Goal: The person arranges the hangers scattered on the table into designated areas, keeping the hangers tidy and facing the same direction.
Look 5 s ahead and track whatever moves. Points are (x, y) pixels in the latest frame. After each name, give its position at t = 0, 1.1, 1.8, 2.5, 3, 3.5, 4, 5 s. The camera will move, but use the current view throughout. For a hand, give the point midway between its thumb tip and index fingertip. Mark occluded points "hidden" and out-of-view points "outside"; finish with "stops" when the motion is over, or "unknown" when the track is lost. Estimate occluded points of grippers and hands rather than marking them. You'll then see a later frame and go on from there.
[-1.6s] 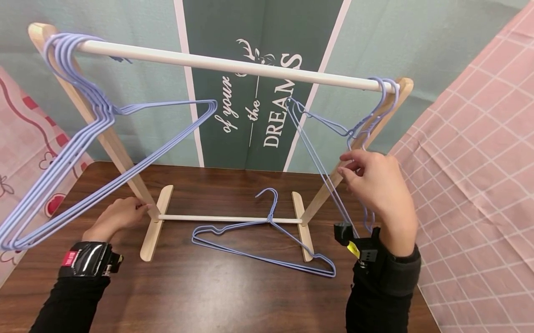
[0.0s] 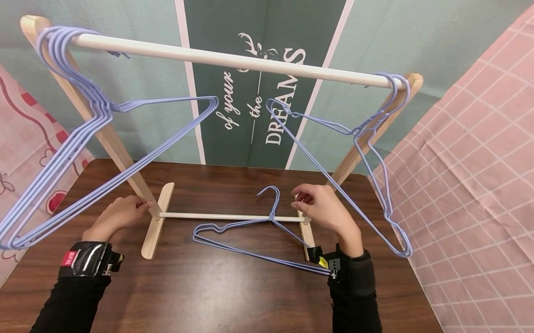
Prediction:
right hand: (298, 202) (287, 214) (285, 222) (282, 225) stops

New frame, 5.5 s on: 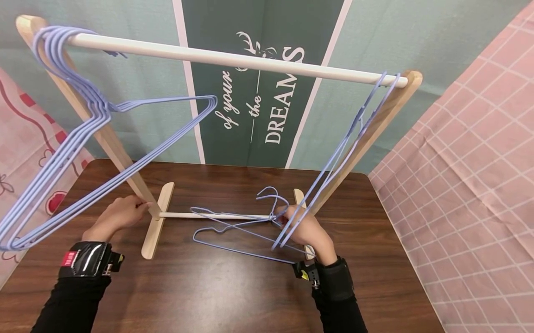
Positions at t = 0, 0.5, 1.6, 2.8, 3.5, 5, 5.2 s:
light blue wire hanger: (265, 228) (272, 231) (277, 233) (274, 225) (280, 216) (299, 188) (304, 184)
right hand: (288, 226) (295, 228) (303, 232) (302, 226) (311, 214) (323, 182) (328, 177)

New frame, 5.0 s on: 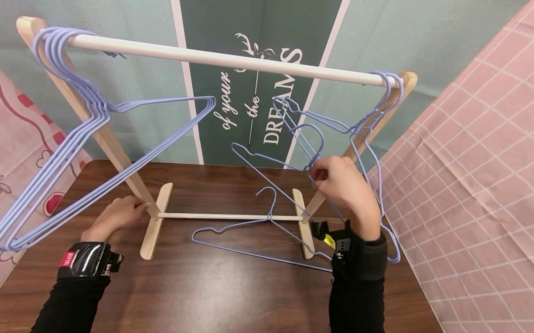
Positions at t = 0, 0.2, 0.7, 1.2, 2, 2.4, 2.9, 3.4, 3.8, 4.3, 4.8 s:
light blue wire hanger: (297, 188) (302, 184) (306, 180) (314, 172) (334, 156) (341, 150) (344, 152) (341, 155) (339, 157) (338, 157) (336, 155)
right hand: (321, 181) (325, 176) (329, 173) (335, 165) (353, 149) (360, 143) (364, 142) (360, 148) (359, 150) stops

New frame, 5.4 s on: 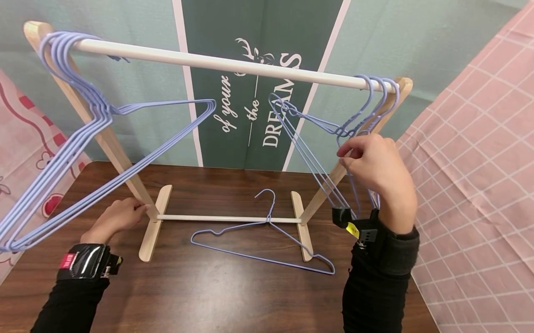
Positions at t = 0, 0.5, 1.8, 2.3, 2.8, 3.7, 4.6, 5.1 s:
right hand: (350, 157) (347, 160) (319, 174) (301, 184) (286, 199) (283, 211) (283, 222) (281, 228)

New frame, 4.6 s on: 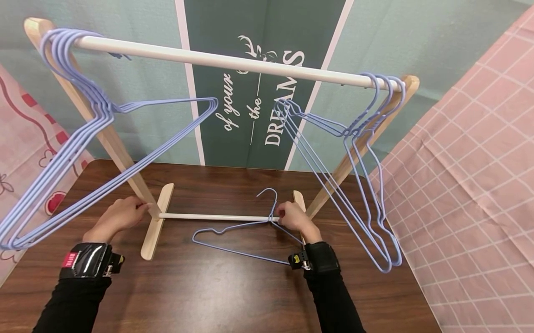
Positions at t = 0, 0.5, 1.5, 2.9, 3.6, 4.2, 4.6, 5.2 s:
light blue wire hanger: (267, 238) (267, 238) (266, 241) (262, 240) (261, 234) (262, 230) (262, 226) (263, 221)

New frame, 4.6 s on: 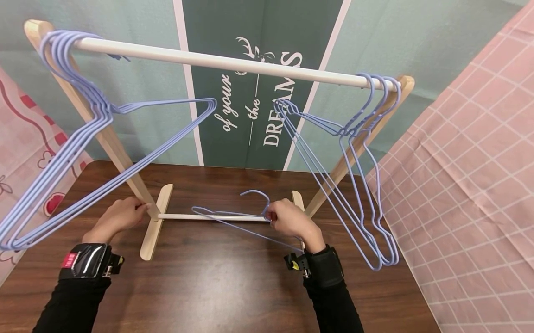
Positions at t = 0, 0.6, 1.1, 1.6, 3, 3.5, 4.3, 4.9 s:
light blue wire hanger: (260, 226) (261, 221) (264, 213) (267, 208) (282, 190) (290, 183) (311, 169) (328, 157)
right hand: (279, 222) (280, 218) (284, 211) (288, 206) (306, 186) (312, 181) (332, 165) (345, 154)

